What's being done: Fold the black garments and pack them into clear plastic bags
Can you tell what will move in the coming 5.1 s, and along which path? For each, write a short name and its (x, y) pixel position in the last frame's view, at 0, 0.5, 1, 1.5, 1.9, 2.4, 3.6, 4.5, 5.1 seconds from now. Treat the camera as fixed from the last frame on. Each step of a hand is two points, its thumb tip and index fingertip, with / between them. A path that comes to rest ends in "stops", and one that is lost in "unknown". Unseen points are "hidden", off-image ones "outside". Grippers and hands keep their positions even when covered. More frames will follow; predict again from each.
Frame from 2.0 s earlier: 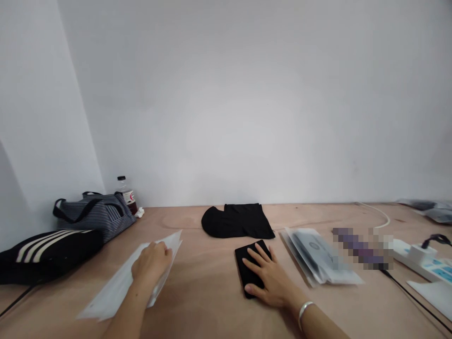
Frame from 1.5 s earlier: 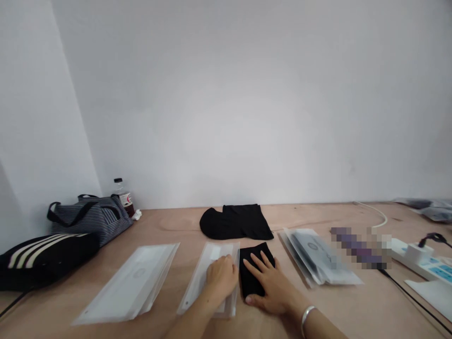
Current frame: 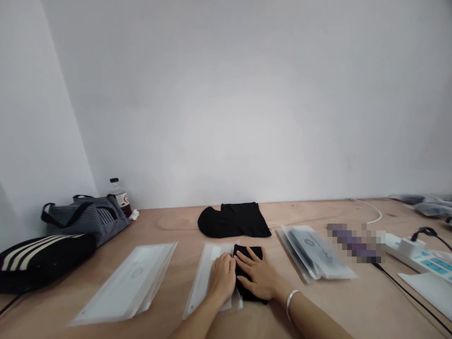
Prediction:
black balaclava garment: (251, 273) (249, 294) (244, 298) (243, 293) (241, 290) (238, 283) (239, 282) (238, 279) (240, 275)
clear plastic bag with logo: (210, 279) (214, 275) (223, 266) (233, 258) (234, 261) (234, 260) (238, 262) stops
left hand: (231, 258)/(235, 260) (237, 261)/(245, 258) (238, 286)/(243, 283) (236, 299)/(244, 274) (236, 314)/(243, 275) (233, 302)/(242, 274) (237, 285)/(244, 274) (232, 288)/(237, 263) (229, 285)/(240, 263)
right hand: (238, 278)/(232, 257) (233, 285)/(232, 264) (248, 283)/(243, 277) (250, 281)/(253, 274) (253, 321)/(239, 276) (247, 295)/(242, 274) (254, 293)/(247, 290) (248, 291)/(243, 268) (253, 288)/(245, 258)

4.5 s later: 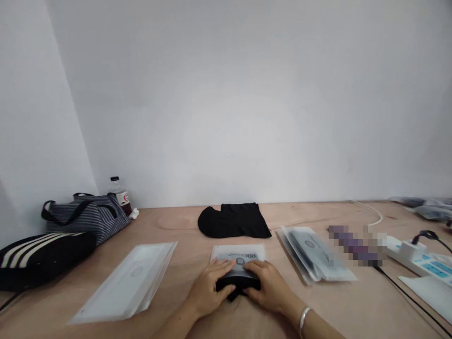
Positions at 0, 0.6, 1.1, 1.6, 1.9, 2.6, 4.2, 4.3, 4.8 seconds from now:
black balaclava garment: (238, 280) (240, 277) (238, 270) (242, 262) (244, 261) (238, 264) (238, 258) (249, 236) hidden
clear plastic bag with logo: (239, 263) (240, 262) (237, 263) (240, 263) (241, 263) (239, 266) (237, 260) (249, 237) (304, 242)
left hand: (232, 289)/(237, 264) (228, 287)/(240, 264) (212, 295)/(225, 262) (205, 285)/(217, 278) (206, 282)/(207, 293) (203, 284)/(204, 294) unknown
right hand: (248, 292)/(242, 269) (253, 290)/(245, 259) (245, 283)/(241, 259) (211, 296)/(211, 278) (211, 284)/(212, 288) (276, 283)/(277, 291) (252, 268)/(233, 257) (263, 253)/(246, 239) (292, 242)/(297, 235)

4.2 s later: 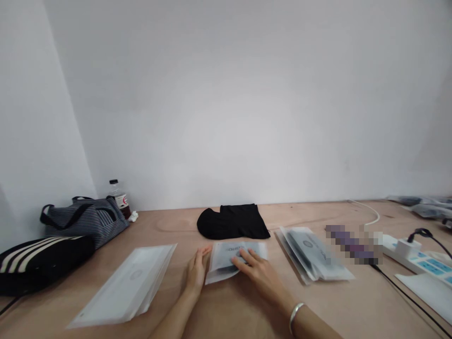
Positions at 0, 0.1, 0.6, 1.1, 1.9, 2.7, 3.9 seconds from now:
black balaclava garment: (237, 259) (247, 237) hidden hidden hidden hidden hidden
clear plastic bag with logo: (236, 261) (247, 238) (302, 242) (307, 244) (312, 244) stops
black balaclava garment: (234, 222) (234, 222) (234, 222) (234, 222) (232, 222) (233, 271) (233, 285)
right hand: (251, 268)/(232, 258) (261, 254)/(244, 240) (290, 242)/(295, 235) (272, 243)/(275, 231) (256, 247)/(251, 239) (272, 315)/(274, 324) (244, 273)/(247, 254)

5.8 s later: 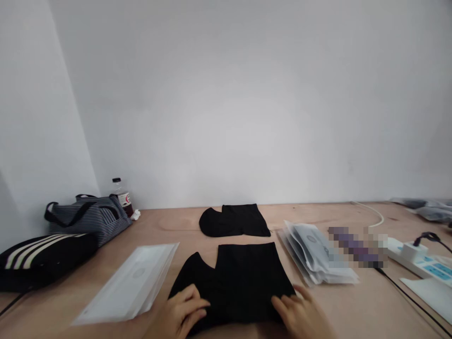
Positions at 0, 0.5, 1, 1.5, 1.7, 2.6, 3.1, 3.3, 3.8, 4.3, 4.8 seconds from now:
black balaclava garment: (234, 285) (233, 263) (234, 262) (234, 263) (233, 263) (238, 262) (251, 262) (251, 262) (247, 262) (244, 263) (234, 262)
left hand: (204, 298)/(212, 303) (216, 245)/(217, 246) (230, 259)/(231, 248) (232, 268)/(230, 251) (219, 253)/(218, 245) (202, 248)/(202, 246) (243, 270)/(249, 257) (255, 283)/(251, 259) (228, 297)/(208, 262) (229, 299)/(209, 264) (228, 303)/(209, 267)
right hand: (285, 298)/(272, 297) (267, 246)/(259, 243) (240, 263)/(237, 248) (237, 270)/(240, 251) (236, 261)/(239, 247) (222, 261)/(227, 248) (257, 260)/(260, 247) unknown

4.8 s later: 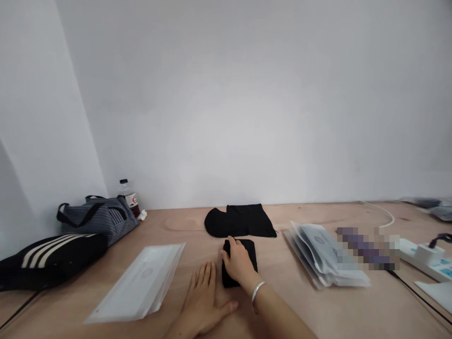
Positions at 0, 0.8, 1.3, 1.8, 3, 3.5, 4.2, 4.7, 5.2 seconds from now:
black balaclava garment: (240, 263) (243, 265) (244, 265) (244, 264) (247, 275) (262, 268) (266, 269) (264, 266) (263, 270)
clear plastic bag with logo: (139, 281) (139, 281) (139, 281) (139, 281) (139, 281) (140, 281) (200, 277) (226, 276) (226, 275)
left hand: (235, 303)/(215, 267) (236, 309)/(219, 258) (244, 291)/(246, 258) (241, 302)/(243, 256) (242, 270)/(241, 253) (169, 257)/(166, 259) (210, 249)/(211, 255) (242, 263)/(245, 268) (240, 261)/(244, 268)
right hand: (226, 252)/(229, 237) (261, 280)/(242, 268) (262, 287)/(245, 267) (264, 272)/(250, 257) (248, 278)/(242, 258) (264, 262)/(270, 260) (254, 296)/(249, 258) (256, 270)/(252, 252) (249, 276)/(242, 255)

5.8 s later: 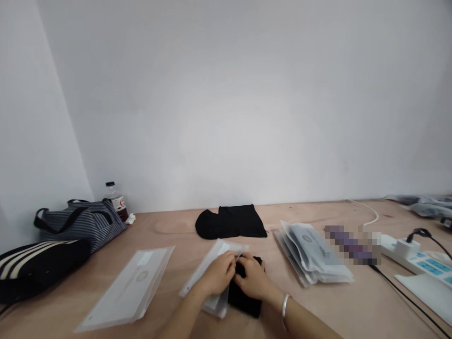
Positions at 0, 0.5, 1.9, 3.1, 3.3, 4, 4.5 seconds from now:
black balaclava garment: (246, 287) (244, 293) (237, 281) (235, 271) (237, 268) (234, 268) (236, 271)
clear plastic bag with logo: (213, 275) (228, 264) (233, 266) (234, 268) stops
left hand: (234, 264)/(241, 268) (234, 284)/(239, 275) (230, 290)/(241, 280) (206, 298)/(212, 280) (207, 296)/(214, 284) (203, 286)/(205, 294) (204, 299)/(215, 278)
right hand: (236, 278)/(231, 265) (255, 310)/(244, 274) (252, 297)/(244, 285) (227, 297)/(219, 282) (208, 298)/(210, 290) (220, 291)/(223, 295) (267, 289)/(266, 283)

